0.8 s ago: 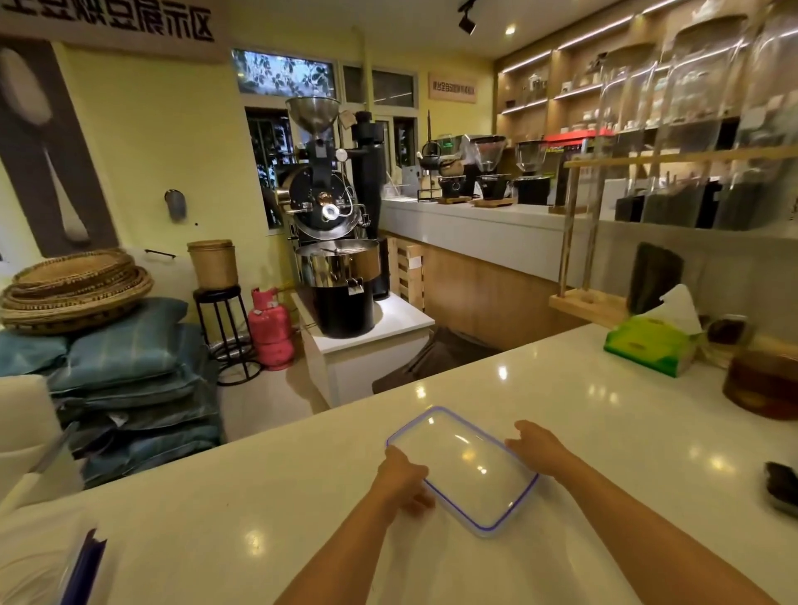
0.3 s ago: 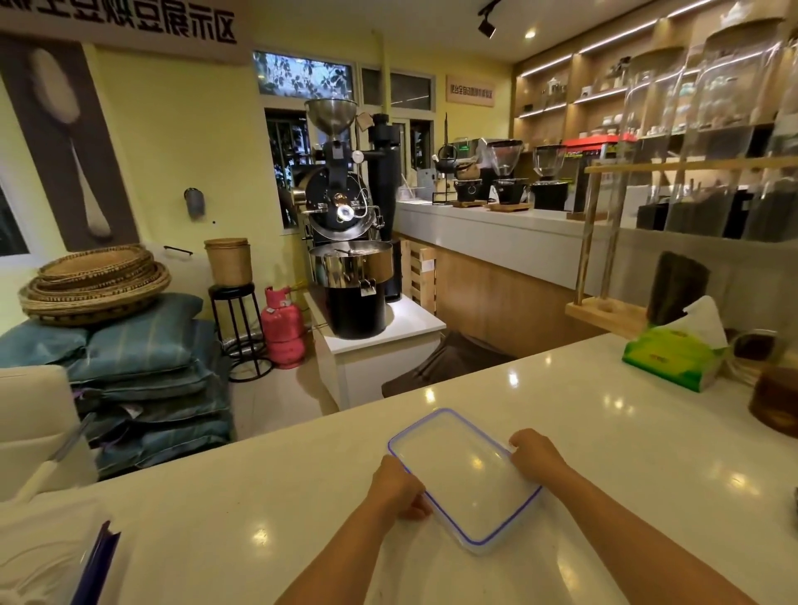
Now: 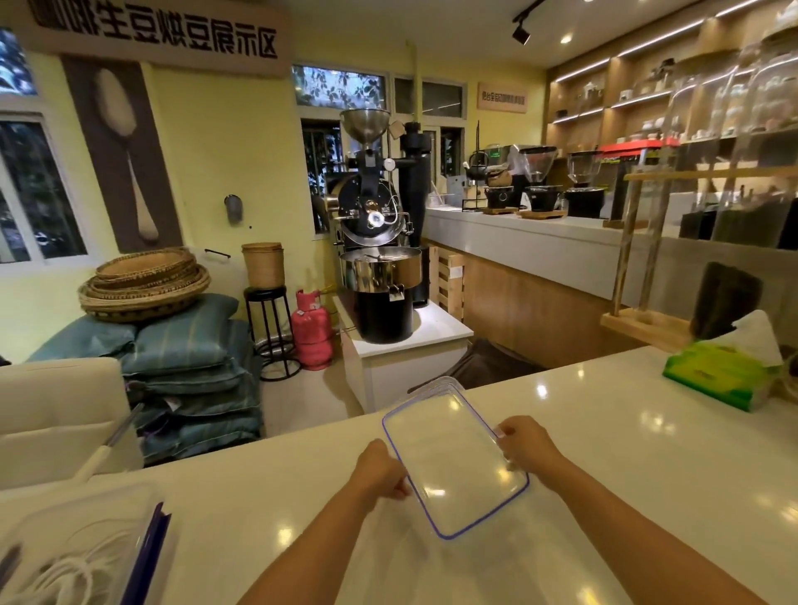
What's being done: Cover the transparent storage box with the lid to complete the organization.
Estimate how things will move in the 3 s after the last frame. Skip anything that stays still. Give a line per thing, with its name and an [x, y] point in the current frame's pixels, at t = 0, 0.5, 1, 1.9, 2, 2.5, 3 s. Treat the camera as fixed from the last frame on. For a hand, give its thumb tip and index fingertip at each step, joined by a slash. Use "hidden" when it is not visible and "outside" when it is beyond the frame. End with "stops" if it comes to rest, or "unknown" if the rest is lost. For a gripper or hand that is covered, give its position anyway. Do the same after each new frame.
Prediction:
clear plastic lid with blue rim: [455, 459] [323, 418] [117, 431] [39, 576] [40, 582] [25, 598] [52, 587]
left hand: [404, 476]/[400, 461] [311, 368]/[311, 383] [145, 419]/[134, 428] outside outside unknown
right hand: [500, 438]/[497, 445] [347, 384]/[340, 383] [112, 448]/[113, 458] [116, 520]/[123, 544] [116, 523]/[119, 552] [119, 536]/[113, 569] [133, 568]/[135, 566]

